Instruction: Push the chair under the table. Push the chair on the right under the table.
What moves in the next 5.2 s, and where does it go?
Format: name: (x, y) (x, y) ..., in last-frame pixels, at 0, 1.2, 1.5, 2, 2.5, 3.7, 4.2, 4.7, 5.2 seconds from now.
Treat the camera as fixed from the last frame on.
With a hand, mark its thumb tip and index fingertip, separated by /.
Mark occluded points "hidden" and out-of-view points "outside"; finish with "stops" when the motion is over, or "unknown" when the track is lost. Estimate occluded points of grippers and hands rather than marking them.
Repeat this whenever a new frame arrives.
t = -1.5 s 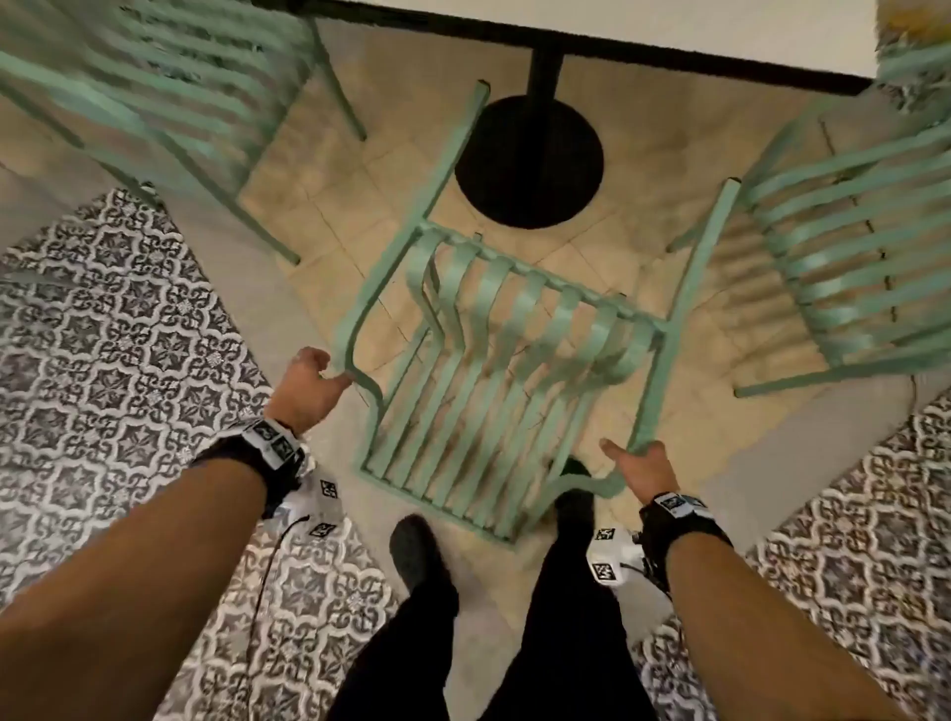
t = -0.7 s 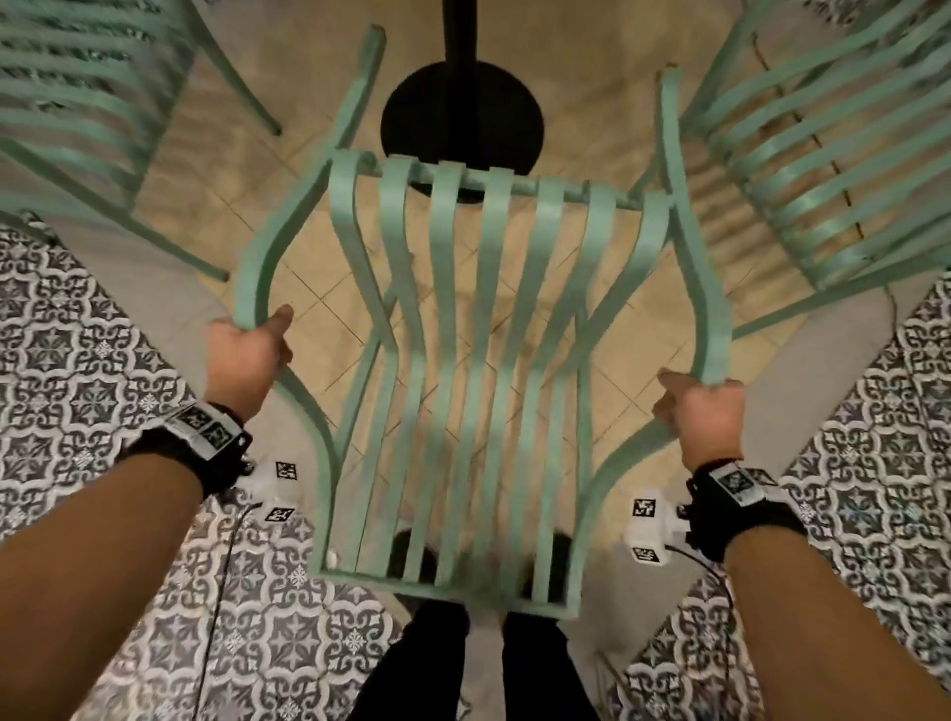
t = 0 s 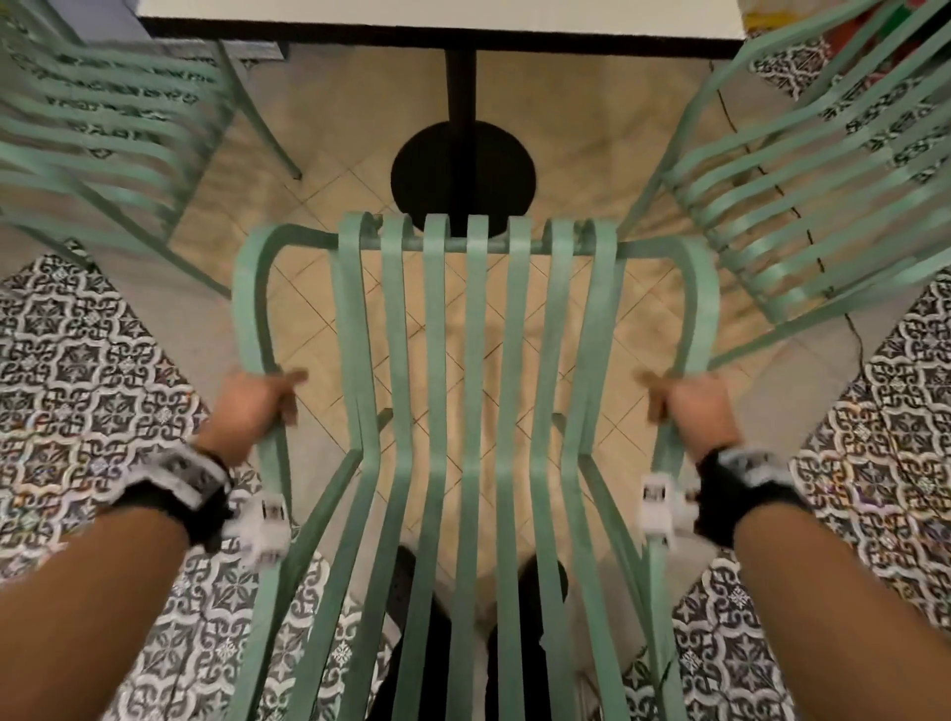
green slatted armchair: (473, 431) (464, 452) (466, 486) (420, 621) (409, 555) (438, 298) (437, 331) stops
left hand: (303, 378)/(299, 401) (304, 386)/(290, 395) (278, 401)/(266, 404) outside/(281, 718) outside/(295, 665) (349, 372)/(327, 385) (494, 519)/(486, 531) unknown
right hand: (636, 376)/(654, 401) (601, 382)/(605, 386) (606, 376)/(632, 357) outside (511, 716)/(549, 671) (499, 382)/(526, 373) (673, 553)/(669, 552) unknown

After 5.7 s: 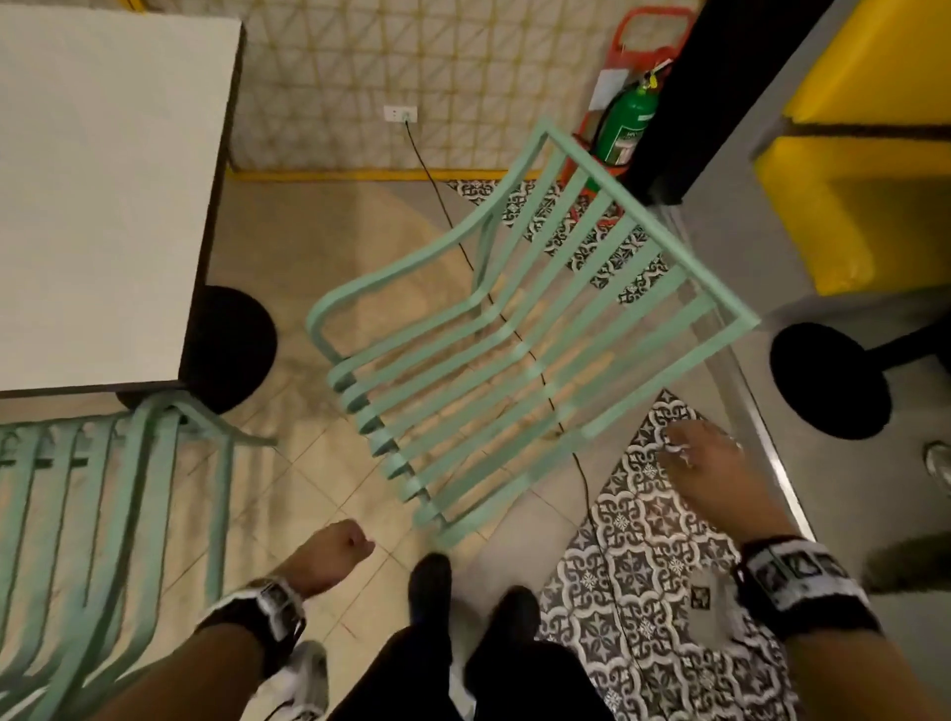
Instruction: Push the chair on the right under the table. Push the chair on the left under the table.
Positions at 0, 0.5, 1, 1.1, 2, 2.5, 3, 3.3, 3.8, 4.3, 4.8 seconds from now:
green slatted armchair: (505, 342) (503, 334) (505, 323) (505, 317) (443, 219) (438, 197) (439, 194) (443, 194) (438, 170) stops

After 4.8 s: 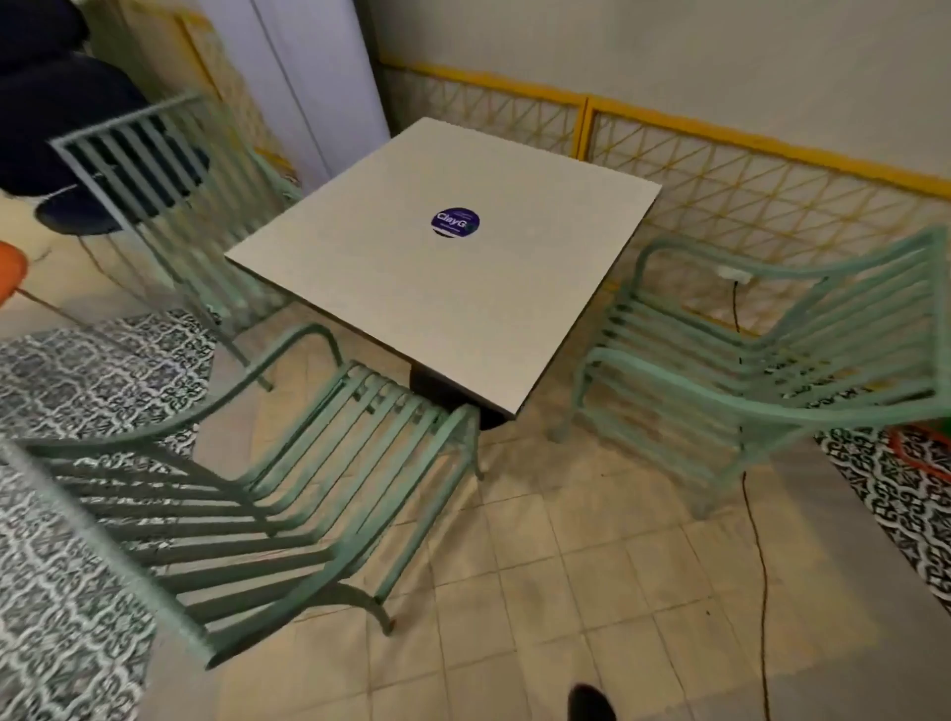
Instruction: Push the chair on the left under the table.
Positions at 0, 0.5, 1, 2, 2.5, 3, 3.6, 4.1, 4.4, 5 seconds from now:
green slatted armchair: (208, 238) (208, 238) (208, 238) (208, 238) (208, 238) (208, 226) (232, 219) (263, 205) (267, 203) (290, 205)

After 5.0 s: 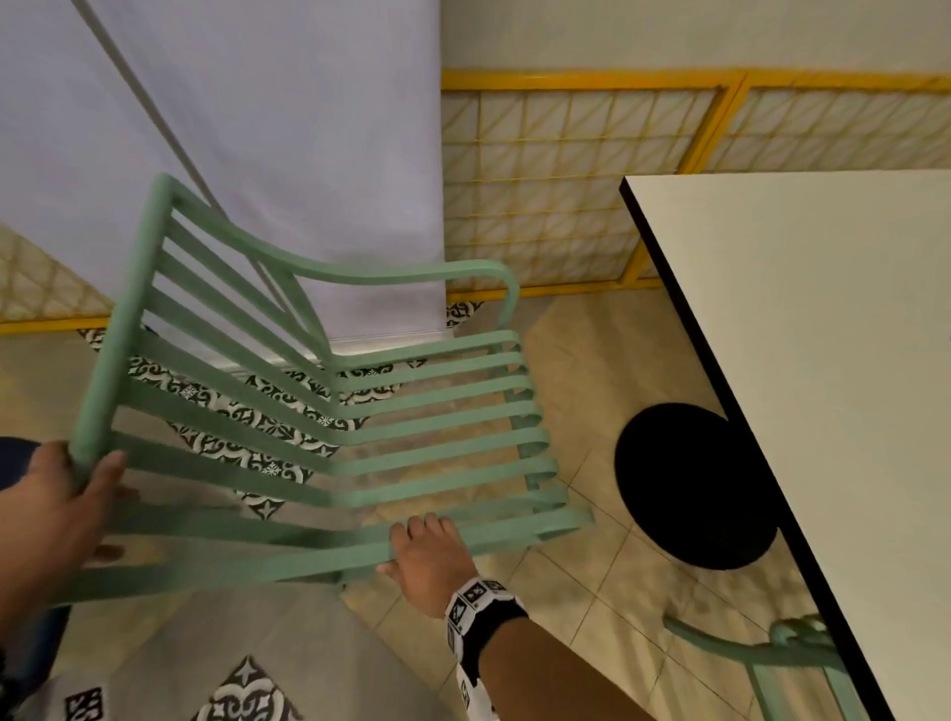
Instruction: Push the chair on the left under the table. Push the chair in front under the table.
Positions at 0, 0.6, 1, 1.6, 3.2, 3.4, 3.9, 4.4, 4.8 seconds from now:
green slatted armchair: (357, 431) (433, 407) (493, 388) (509, 377) (521, 429) stops
right hand: (386, 560)/(404, 531) (497, 512)/(508, 493) (571, 495)/(578, 478) (514, 498)/(528, 478) outside unknown

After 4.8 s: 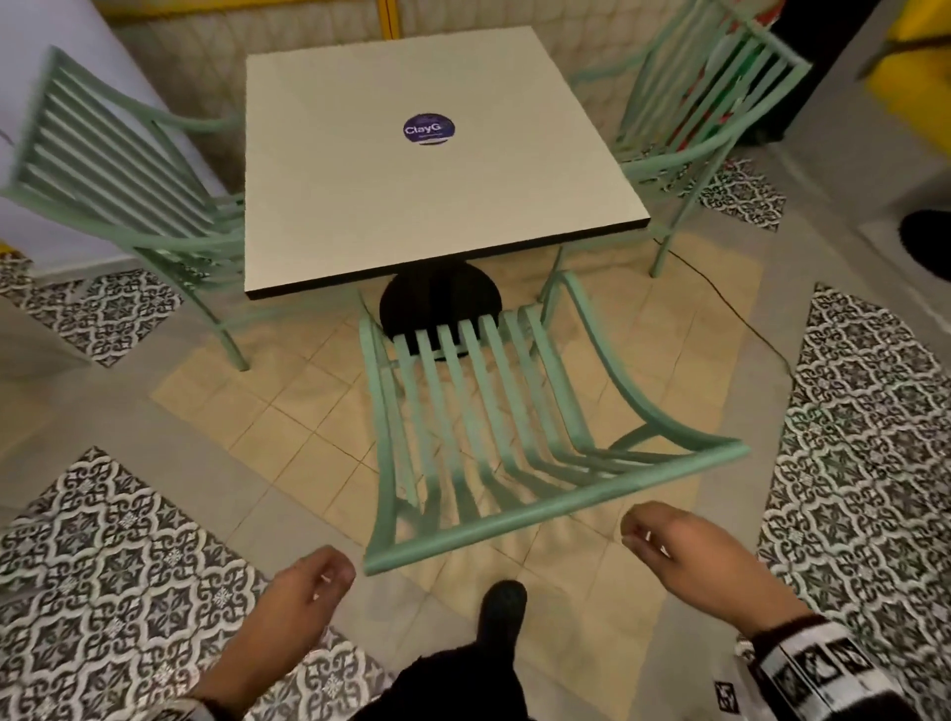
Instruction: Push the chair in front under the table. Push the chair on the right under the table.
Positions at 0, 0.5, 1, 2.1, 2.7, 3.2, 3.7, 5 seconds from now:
green slatted armchair: (498, 439) (504, 444) (503, 421) (469, 347) (467, 342) (470, 352) stops
left hand: (346, 574)/(348, 585) (485, 527)/(460, 524) (491, 495)/(456, 500) (434, 369)/(406, 380) (444, 364)/(418, 373) (517, 393)/(516, 394) unknown
right hand: (627, 539)/(633, 544) (658, 485)/(661, 464) (646, 456)/(658, 442) (573, 348)/(589, 339) (579, 337)/(591, 330) (638, 383)/(630, 361) unknown

